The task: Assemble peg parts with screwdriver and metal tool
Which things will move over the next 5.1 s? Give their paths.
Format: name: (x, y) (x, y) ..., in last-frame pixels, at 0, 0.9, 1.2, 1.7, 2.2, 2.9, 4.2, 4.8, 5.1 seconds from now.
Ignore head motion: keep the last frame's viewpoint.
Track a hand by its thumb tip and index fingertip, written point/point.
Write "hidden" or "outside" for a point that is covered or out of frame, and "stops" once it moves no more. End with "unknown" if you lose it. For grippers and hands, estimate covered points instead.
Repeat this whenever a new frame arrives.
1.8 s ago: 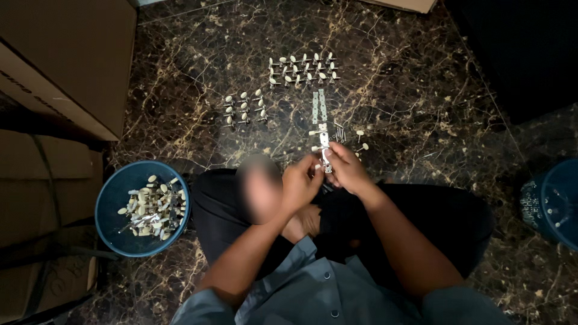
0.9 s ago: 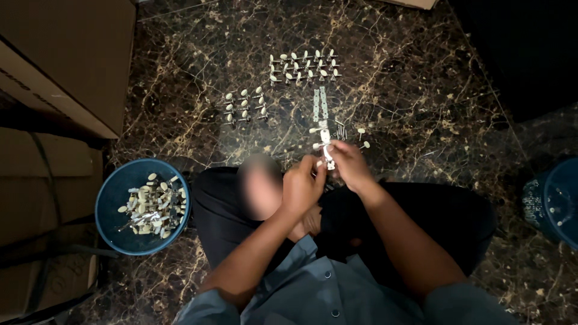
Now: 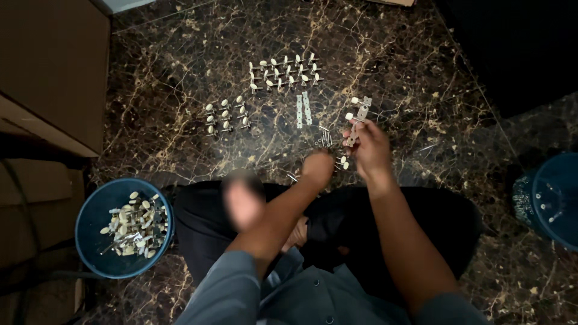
metal tuner plate with cream pegs: (358, 122) (348, 127) (343, 131) (326, 145) (322, 147) (322, 148) (321, 148) stops
tuning peg with cream knob: hidden hidden (311, 143) (308, 160) (311, 167) (310, 163) (313, 166) hidden hidden
left hand: (327, 163)/(324, 168) (337, 162)/(335, 151) (312, 146)/(314, 139) (309, 163)/(309, 157) (314, 169)/(315, 164) (312, 165)/(311, 162) (319, 167)/(314, 163) (324, 171)/(316, 173) (326, 172)/(317, 174)
right hand: (360, 123)/(352, 120) (351, 127)/(347, 126) (345, 132)/(341, 130) (326, 144)/(324, 147) (323, 146)/(321, 147) (317, 150)/(319, 154) (321, 145)/(320, 151) (326, 147)/(323, 161) (328, 147)/(318, 155)

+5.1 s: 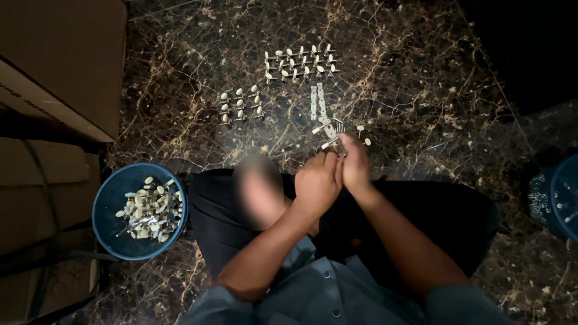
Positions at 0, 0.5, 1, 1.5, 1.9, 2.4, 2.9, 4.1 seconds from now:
metal tuner plate with cream pegs: (334, 140) (333, 134) (339, 129) (336, 132) (317, 145) (293, 155) (300, 158) (317, 178)
tuning peg with cream knob: hidden hidden (329, 150) (329, 156) (323, 170) (289, 170) (295, 176) (315, 192)
left hand: (342, 160)/(333, 163) (336, 158)/(330, 159) (335, 153)/(328, 149) (336, 162)/(329, 142) (289, 133)/(308, 118) (281, 131)/(297, 137) (287, 131)/(309, 139) (310, 154)/(320, 155)
right hand: (344, 136)/(333, 144) (337, 135)/(327, 144) (351, 128)/(334, 133) (340, 155)/(331, 134) (330, 170)/(324, 141) (324, 157)/(325, 160) (306, 166)/(305, 168) (332, 199)/(335, 199)

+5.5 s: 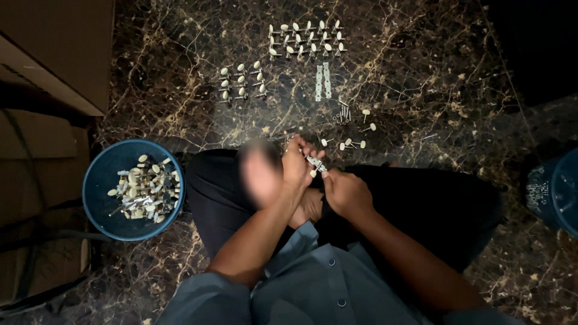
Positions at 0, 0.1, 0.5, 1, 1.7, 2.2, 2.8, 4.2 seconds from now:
tuning peg with cream knob: (313, 172) (313, 172) (314, 174) (314, 171) (315, 172) (314, 175) hidden (328, 157)
left hand: (300, 135)/(304, 144) (299, 135)/(303, 145) (297, 138)/(302, 146) (297, 135)/(302, 145) (299, 135)/(304, 144) (300, 139)/(302, 148) (296, 130)/(306, 140) (302, 131)/(310, 129)
right hand: (329, 176)/(330, 186) (325, 177)/(332, 185) (325, 175)/(331, 186) (325, 173)/(332, 185) (325, 175)/(332, 186) (323, 175)/(331, 186) (311, 170)/(313, 177) (385, 133)/(388, 139)

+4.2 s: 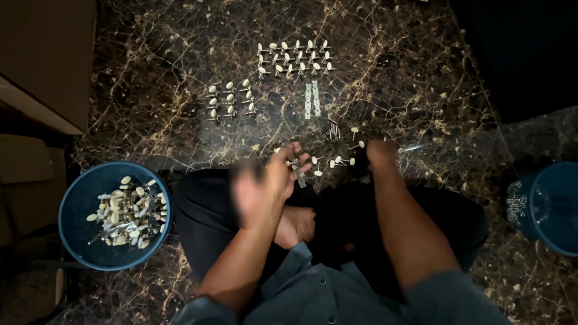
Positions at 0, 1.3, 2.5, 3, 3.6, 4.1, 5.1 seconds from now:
metal tuner plate with cream pegs: (296, 166) (300, 159) (305, 155) (310, 150) (310, 148) (308, 149) (313, 137)
tuning peg with cream knob: (354, 131) (323, 152) (304, 177) (311, 176) (312, 177) (313, 175) (318, 165)
left hand: (290, 147)/(298, 145) (283, 144)/(301, 135) (305, 184)/(306, 163) (308, 178)/(306, 174) (311, 177)/(310, 174) (314, 177)/(308, 177) (320, 167)/(313, 159)
right hand: (371, 146)/(374, 152) (330, 159)/(331, 153) (311, 173)/(304, 168) (313, 175)/(309, 163) (317, 174)/(311, 165) (320, 174)/(313, 169) (326, 164)/(319, 159)

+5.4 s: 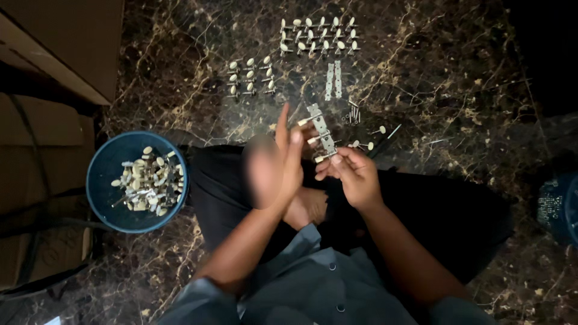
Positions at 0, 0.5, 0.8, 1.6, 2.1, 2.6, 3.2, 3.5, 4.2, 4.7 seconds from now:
metal tuner plate with cream pegs: (322, 131) (321, 137) (321, 147) (304, 150) (306, 153) (309, 154) (327, 169) (328, 171) stops
flat metal tool with black handle: (385, 142) (385, 142) (385, 142) (382, 145) (398, 139) (373, 139) (338, 188) stops
tuning peg with cream knob: (322, 158) (319, 165) (313, 172) (296, 171) (298, 170) (301, 170) (321, 178) (321, 179) (322, 182) (324, 183)
left hand: (296, 132)/(287, 107) (317, 116)/(328, 120) (321, 122)/(329, 134) (292, 117)/(314, 134) (306, 125)/(316, 136) (306, 121)/(318, 140) (331, 143)/(337, 155) (333, 146)/(337, 156) stops
right hand: (336, 157)/(329, 152) (331, 162)/(324, 156) (326, 172)/(316, 173) (368, 132)/(386, 137) (389, 139)/(390, 148) (371, 136)/(364, 134) (337, 189)/(346, 191) stops

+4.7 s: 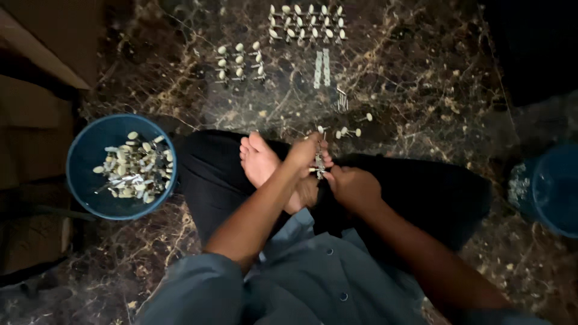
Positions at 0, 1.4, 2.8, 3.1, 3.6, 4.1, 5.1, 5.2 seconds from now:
metal tuner plate with cream pegs: (320, 161) (299, 97) (299, 94) (303, 94) (302, 94) (301, 96) (287, 84) (288, 84)
tuning peg with cream knob: (313, 170) (288, 113) (293, 115) (298, 113) (298, 114) (295, 115) (284, 103) (285, 103)
left hand: (322, 135)/(329, 146) (291, 84)/(301, 83) (299, 77)/(298, 71) (299, 75)/(296, 69) (306, 79)/(300, 71) (298, 76)/(299, 73) (283, 72)/(284, 65) (283, 71)/(284, 65)
right hand: (327, 177)/(336, 177) (353, 102)/(350, 102) (300, 109)/(302, 107) (306, 109)/(309, 109) (308, 112)/(310, 111) (309, 112)/(311, 110) (347, 101)/(347, 108) (339, 101)/(340, 108)

